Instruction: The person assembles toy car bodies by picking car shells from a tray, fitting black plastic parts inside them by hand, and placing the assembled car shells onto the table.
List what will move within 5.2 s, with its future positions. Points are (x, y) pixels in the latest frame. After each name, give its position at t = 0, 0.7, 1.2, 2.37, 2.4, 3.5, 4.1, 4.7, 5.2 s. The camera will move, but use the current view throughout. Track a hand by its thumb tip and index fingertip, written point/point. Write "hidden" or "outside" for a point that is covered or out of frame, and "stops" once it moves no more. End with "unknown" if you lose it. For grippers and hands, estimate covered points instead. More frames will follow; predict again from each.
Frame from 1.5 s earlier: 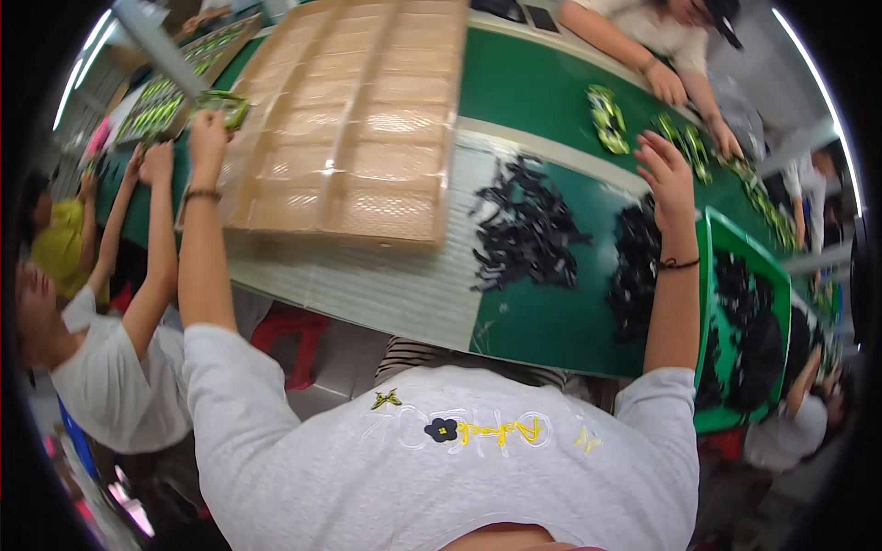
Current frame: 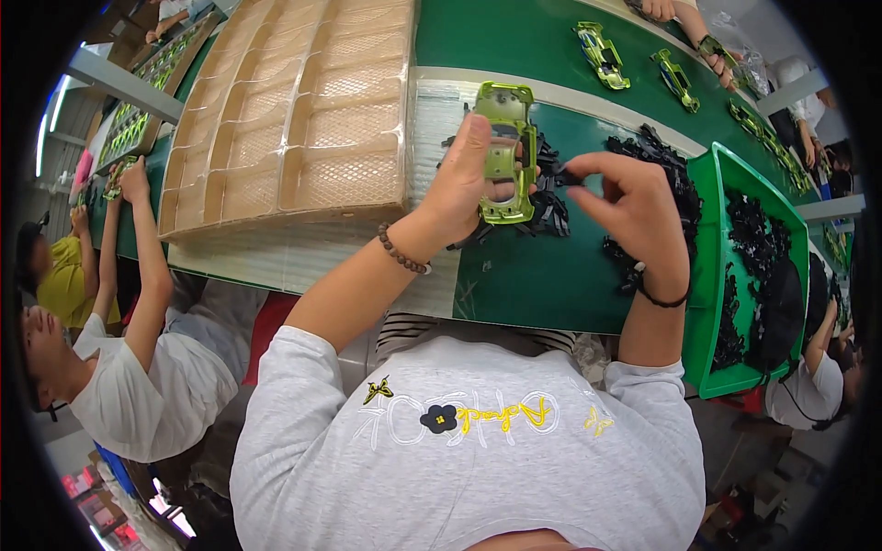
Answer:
metallic green toy car shell: (506, 153) (511, 166) (507, 168) (499, 179) (499, 178) (508, 186) (487, 163) (507, 182) (507, 182)
small black plastic part: (568, 178) (511, 142) (512, 145) (500, 146) (500, 147) hidden hidden hidden hidden
left hand: (474, 114)/(514, 131) (489, 132)/(522, 126) (495, 134)/(525, 136) (494, 148)/(507, 134) (495, 148)/(507, 134) (509, 152)/(511, 135) (452, 117)/(505, 125) (481, 127)/(525, 140) (477, 121)/(528, 144)
right hand: (585, 191)/(581, 175) (526, 184)/(519, 154) (522, 179)/(514, 158) (518, 180)/(510, 165) (517, 180)/(510, 165) (532, 149)/(525, 134) (565, 204)/(566, 188) (587, 190)/(582, 172) (593, 191)/(588, 181)

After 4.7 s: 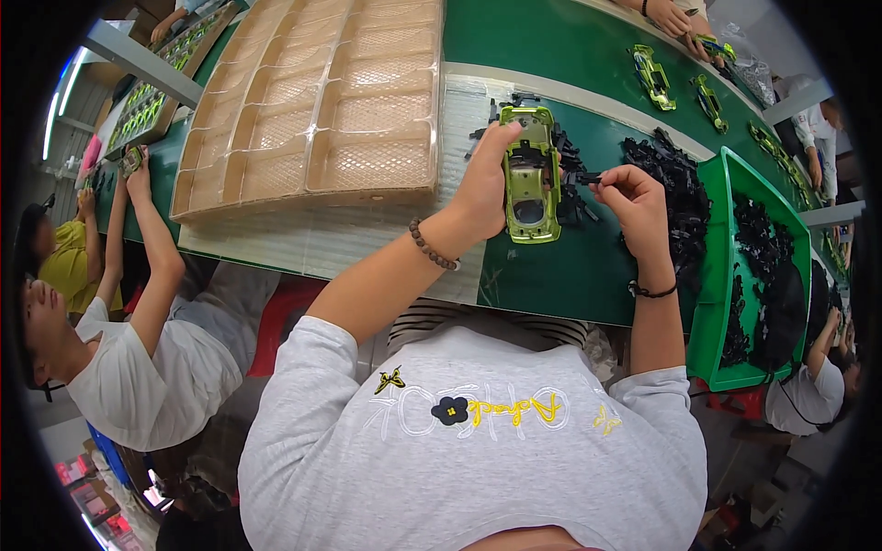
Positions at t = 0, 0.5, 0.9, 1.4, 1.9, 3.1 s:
metallic green toy car shell: (531, 175) (531, 175) (535, 187) (535, 200) (542, 212) (616, 35)
thin black plastic part: (588, 178) (589, 177) (542, 122) (535, 131) (561, 152) hidden
left hand: (509, 121)/(548, 136) (505, 115)/(551, 140) (512, 121)/(559, 150) (520, 129)/(553, 150) (545, 149)/(549, 177) (546, 118)/(543, 114)
right hand: (603, 187)/(598, 170) (609, 189)/(604, 179) (572, 144)/(562, 127) (563, 153)/(551, 136) (566, 165)/(552, 153) (632, 66)/(627, 68)

